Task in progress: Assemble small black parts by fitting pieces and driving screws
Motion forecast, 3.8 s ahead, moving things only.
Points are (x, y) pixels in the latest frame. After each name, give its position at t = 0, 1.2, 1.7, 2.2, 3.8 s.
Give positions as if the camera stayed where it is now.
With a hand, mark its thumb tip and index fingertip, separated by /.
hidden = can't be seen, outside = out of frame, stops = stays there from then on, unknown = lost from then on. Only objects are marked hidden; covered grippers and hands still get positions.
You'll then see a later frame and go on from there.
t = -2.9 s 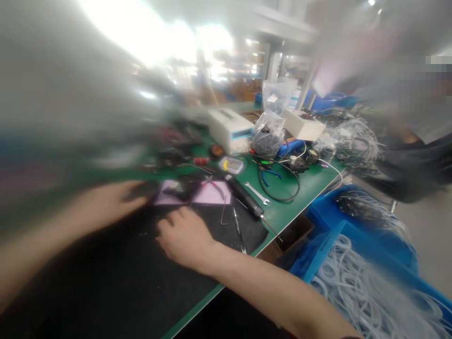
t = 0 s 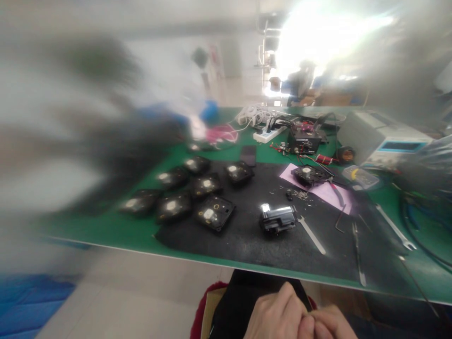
small black plastic fitting: hidden hidden hidden (305, 302) (299, 291)
metal tweezers: (358, 253) (358, 253) (358, 253) (358, 253) (327, 322)

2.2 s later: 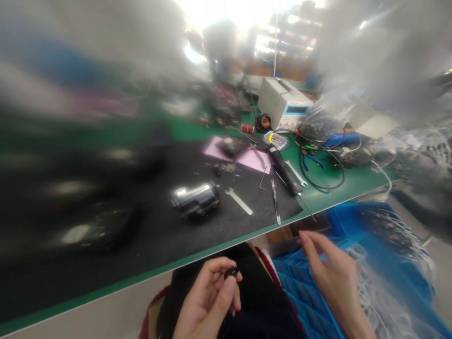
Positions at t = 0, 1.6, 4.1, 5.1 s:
small black plastic fitting: (231, 273) (221, 268) hidden (228, 248)
metal tweezers: (275, 201) (240, 287) (345, 235) (259, 201)
left hand: (230, 272)/(233, 266) (219, 273)/(226, 268) unknown
right hand: (302, 237)/(300, 232) (255, 307)/(241, 297) (354, 244)/(353, 237) (226, 255)/(227, 244)

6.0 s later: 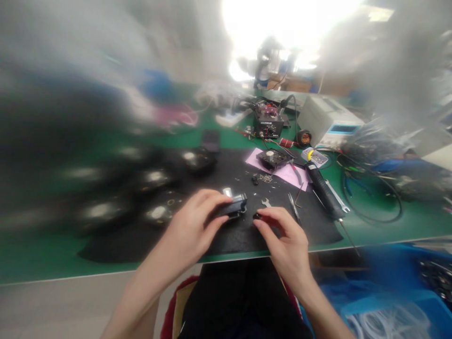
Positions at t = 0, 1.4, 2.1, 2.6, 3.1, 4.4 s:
black plastic housing with glossy side: (230, 206) (235, 200) (237, 198) (239, 206) (237, 204) (237, 208)
left hand: (226, 212)/(232, 201) (246, 207)/(250, 195) (242, 207)/(248, 195) (244, 207)/(246, 191) (243, 208)/(246, 193) (241, 210)/(247, 193)
right hand: (261, 222)/(259, 215) (261, 186)/(260, 180) (306, 186)/(301, 187) (249, 213)/(246, 206) (251, 213)/(245, 207) (250, 217)/(246, 210)

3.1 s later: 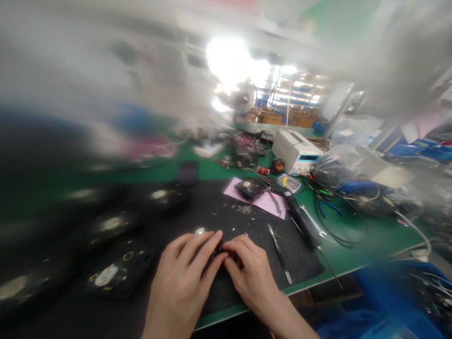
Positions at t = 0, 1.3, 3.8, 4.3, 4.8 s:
black plastic housing with glossy side: (210, 250) (210, 254) (213, 256) (212, 261) (207, 258)
left hand: (218, 252)/(221, 234) (216, 256)/(222, 234) (218, 272)/(213, 247) (222, 272)/(213, 249) (216, 265)/(213, 245)

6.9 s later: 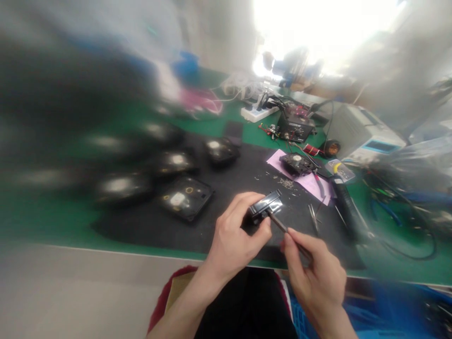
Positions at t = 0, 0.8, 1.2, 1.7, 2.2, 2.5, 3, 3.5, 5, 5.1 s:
small flat open-end wrench: (288, 233) (289, 223) (287, 208) (285, 213) (284, 217) (284, 219) (283, 222) (281, 223) (274, 228) (274, 228)
left hand: (262, 217)/(267, 201) (262, 219)/(268, 201) (264, 218)/(269, 202) (265, 217)/(268, 201) (266, 216)/(267, 201) (267, 214)/(265, 199) (266, 216)/(265, 200) (265, 216)/(264, 200) (263, 216)/(257, 199) (263, 216)/(256, 199)
right hand: (287, 237)/(289, 231) (290, 229)/(290, 223) (284, 213)/(285, 210) (284, 215)/(284, 214) (287, 214)/(286, 215) (284, 212)/(282, 213) (288, 227)/(289, 224) (289, 228)/(288, 223) (285, 242)/(297, 229) (285, 241)/(297, 230)

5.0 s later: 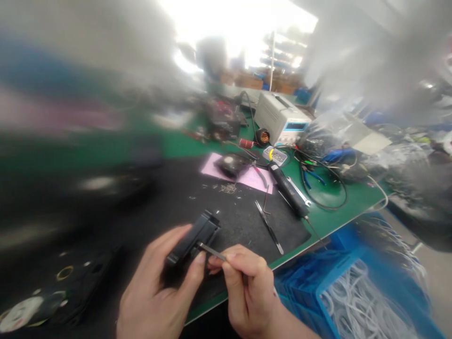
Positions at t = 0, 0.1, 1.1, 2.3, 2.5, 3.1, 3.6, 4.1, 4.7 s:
black plastic housing with white disc: (232, 165) (232, 165) (232, 165) (232, 165) (232, 165) (232, 165) (232, 165) (216, 161) (180, 166)
small flat open-end wrench: (219, 255) (219, 255) (256, 243) (277, 213) stops
black electric screwdriver: (288, 190) (288, 190) (288, 190) (310, 181) (309, 179) (308, 185) (312, 187) stops
right hand: (226, 274)/(225, 263) (226, 274)/(226, 264) (263, 247)/(263, 243) (314, 195)/(317, 184) (316, 193)/(319, 181) (316, 196)/(320, 187) (254, 183)/(263, 160) (207, 175)/(216, 145) (218, 172)/(221, 156)

